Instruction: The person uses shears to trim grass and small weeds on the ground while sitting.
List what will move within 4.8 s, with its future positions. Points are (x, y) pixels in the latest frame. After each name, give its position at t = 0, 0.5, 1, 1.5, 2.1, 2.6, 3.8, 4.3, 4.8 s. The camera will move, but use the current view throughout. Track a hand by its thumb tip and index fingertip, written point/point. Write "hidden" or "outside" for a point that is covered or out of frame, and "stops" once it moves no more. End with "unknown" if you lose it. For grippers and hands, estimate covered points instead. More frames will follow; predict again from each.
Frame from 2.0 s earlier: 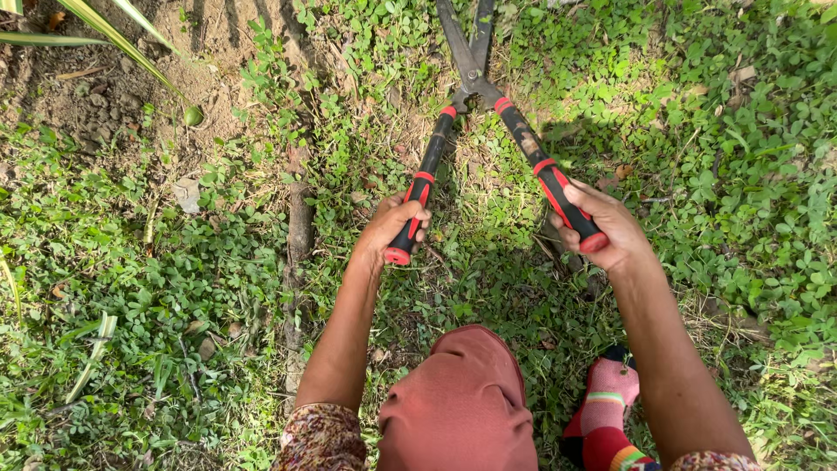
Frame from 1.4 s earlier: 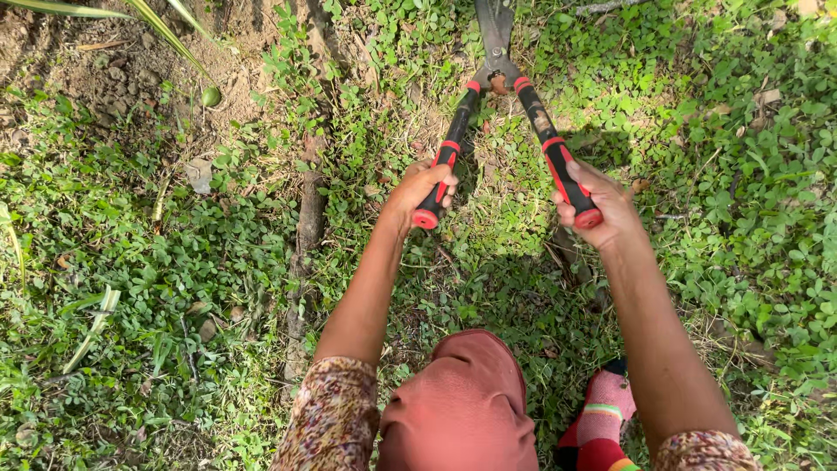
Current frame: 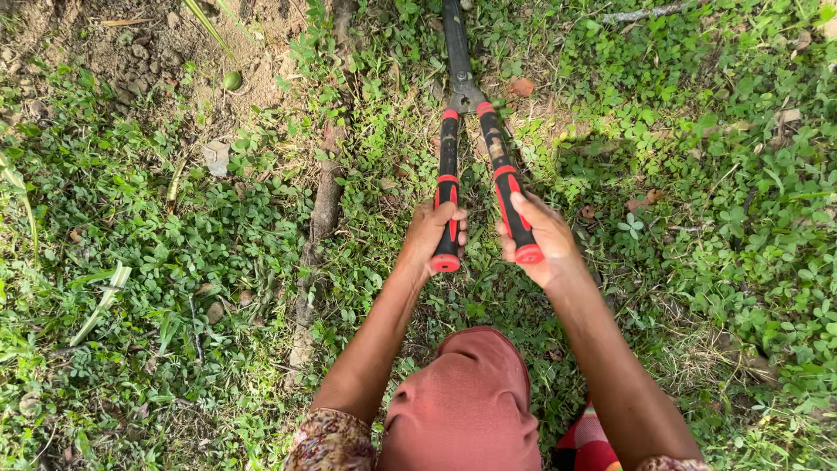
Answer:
hedge shears with red and black handles: (463, 85) (455, 58) (436, 54) (461, 70) (450, 63) (408, 146) (416, 85) (404, 76) (438, 102)
left hand: (462, 212)/(455, 211) (456, 170)/(453, 169) (417, 172)/(416, 171) (422, 199)/(417, 195) (439, 176)/(436, 179) (377, 285)/(373, 273) (425, 204)/(421, 202) (391, 193)/(387, 192) (424, 236)/(413, 217)
right hand: (518, 198)/(509, 197) (509, 160)/(498, 173) (534, 151)/(516, 157) (558, 185)/(542, 190) (530, 146)/(513, 157) (533, 260)/(514, 242) (477, 191)/(468, 190) (478, 184)/(466, 189) (519, 221)/(506, 217)

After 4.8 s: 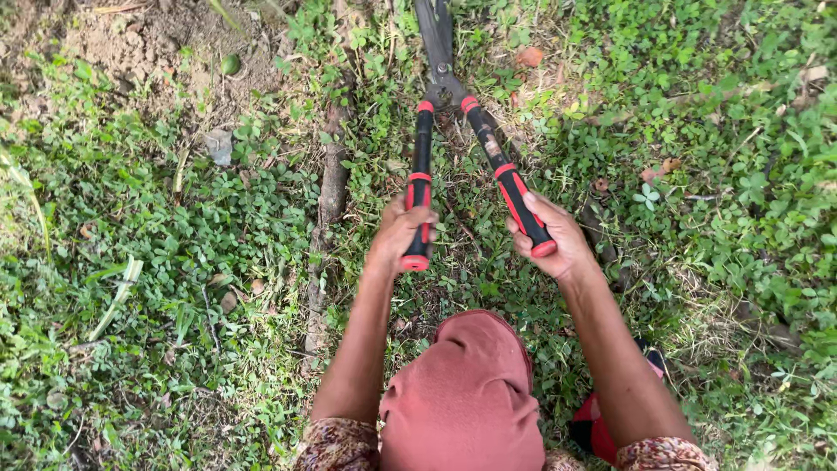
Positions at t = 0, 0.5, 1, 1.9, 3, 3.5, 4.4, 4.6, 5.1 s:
hedge shears with red and black handles: (443, 76) (622, 115) (650, 58) (605, 172) (614, 133) (615, 110) (624, 178) (631, 165) (649, 150)
left hand: (435, 217)/(422, 198) (535, 211)/(531, 203) (572, 167)/(564, 159) (477, 278)/(483, 257) (516, 245)/(513, 227) (534, 231)/(529, 212) (516, 274)/(515, 257) (557, 273)/(548, 258) (566, 256)/(561, 242)
right hand: (532, 197)/(519, 194) (618, 251)/(605, 243) (663, 179)/(650, 182) (688, 342)/(664, 312) (649, 285)/(627, 276) (645, 258)/(621, 252) (656, 334)/(635, 326) (615, 300)/(596, 293) (619, 279)/(602, 277)

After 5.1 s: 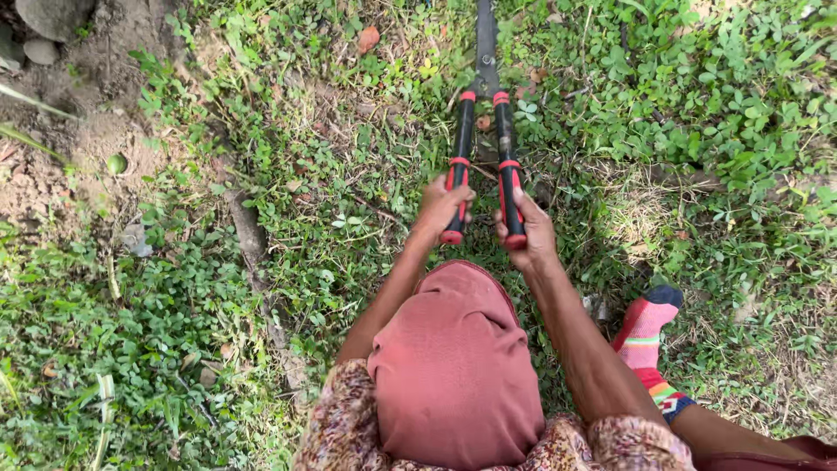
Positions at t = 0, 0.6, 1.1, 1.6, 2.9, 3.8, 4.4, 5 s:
hedge shears with red and black handles: (487, 68) (505, 95) (521, 84) (525, 102) (541, 77) (562, 58) (562, 35) (427, 57)
left hand: (469, 194)/(463, 184) (459, 215)/(455, 200) (492, 209)/(485, 196) (472, 232)/(464, 219) (464, 194)/(465, 171) (485, 170)/(487, 152) (500, 144)/(498, 129) (430, 190)/(421, 167)
right hand: (518, 193)/(508, 198) (560, 223)/(548, 230) (542, 214)/(530, 220) (539, 238)/(528, 242) (632, 221)/(601, 226) (626, 190)/(603, 190) (601, 160)/(583, 164) (509, 163)/(500, 163)

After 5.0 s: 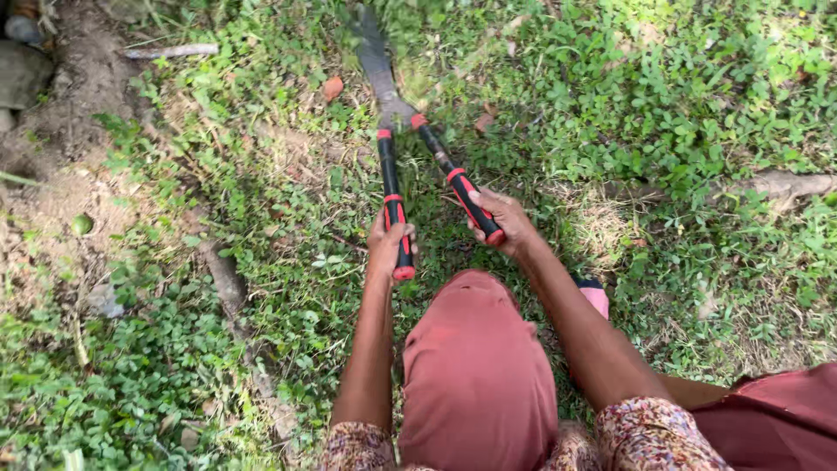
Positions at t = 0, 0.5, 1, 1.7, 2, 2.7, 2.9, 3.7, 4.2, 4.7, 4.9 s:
hedge shears with red and black handles: (391, 102) (507, 41) (507, 82) (514, 27) (507, 34) (495, 39) (532, 36) outside outside outside outside
left hand: (406, 222)/(395, 201) (432, 149)/(432, 112) (463, 202)/(448, 194) (522, 167)/(495, 152) (536, 156)/(514, 155) (540, 169)/(520, 167) (532, 182)/(515, 175) (527, 102)/(512, 101) (528, 95)/(513, 92) (533, 57)/(521, 57) (544, 33)/(534, 35)
right hand: (476, 191)/(468, 192) (674, 81)/(649, 73) (608, 182)/(594, 180) (602, 125)/(584, 120) (569, 143)/(555, 135) (592, 134)/(573, 133) (631, 145)/(610, 140) (604, 75)/(587, 82) (603, 64)/(587, 73) (622, 33)/(604, 44) (604, 7)/(594, 24)

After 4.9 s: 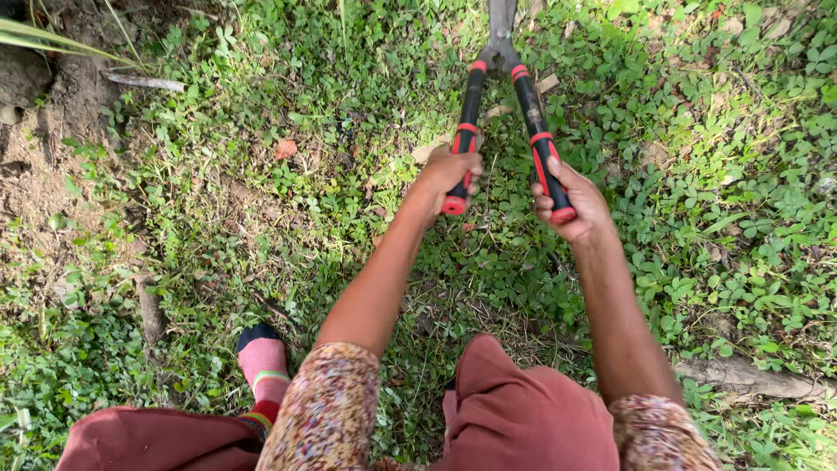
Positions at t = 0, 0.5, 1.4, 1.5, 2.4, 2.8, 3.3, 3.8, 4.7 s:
hedge shears with red and black handles: (501, 41) (501, 60) (504, 68) (504, 65) (447, 33) (450, 24) (460, 13) (339, 156) (296, 204)
left hand: (482, 167)/(475, 163) (456, 179)/(449, 172) (453, 200)/(448, 189) (452, 194)/(447, 183) (412, 147)/(411, 152) (445, 153)/(441, 150) (453, 143)/(450, 143) (388, 270)/(383, 264) (376, 301)/(373, 304)
right hand: (553, 158)/(548, 165) (562, 181)/(551, 179) (549, 205)/(540, 201) (552, 196)/(542, 194) (543, 114)/(536, 126) (508, 135)/(505, 143) (506, 136)/(499, 134) (435, 237)/(427, 224) (402, 260)/(400, 237)

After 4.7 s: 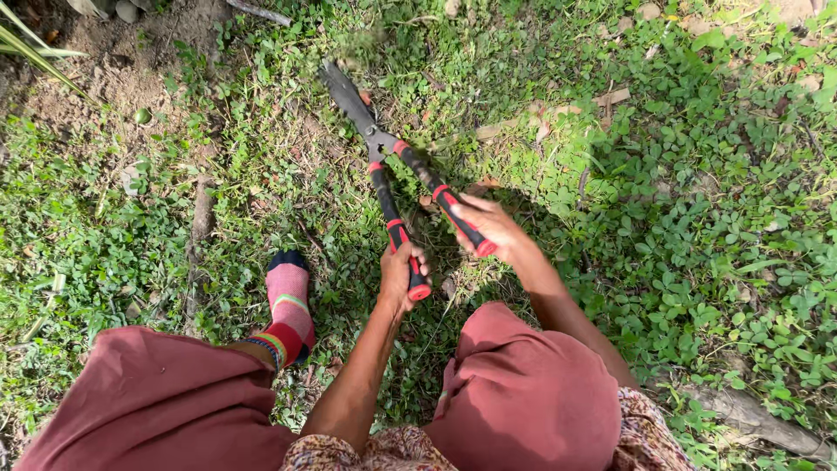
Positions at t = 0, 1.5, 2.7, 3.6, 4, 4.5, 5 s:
hedge shears with red and black handles: (374, 135) (512, 102) (480, 91) (464, 94) (462, 86) (453, 57) (426, 80)
left hand: (417, 244)/(413, 247) (442, 219)/(445, 204) (438, 211)/(436, 202) (461, 215)/(456, 213) (465, 203)/(459, 203) (446, 168)/(441, 164) (394, 204)/(392, 198)
right hand: (454, 208)/(454, 194) (594, 215)/(587, 204) (543, 198)/(542, 187) (514, 204)/(515, 193) (503, 186)/(502, 177) (514, 151)/(507, 151) (525, 169)/(513, 165)

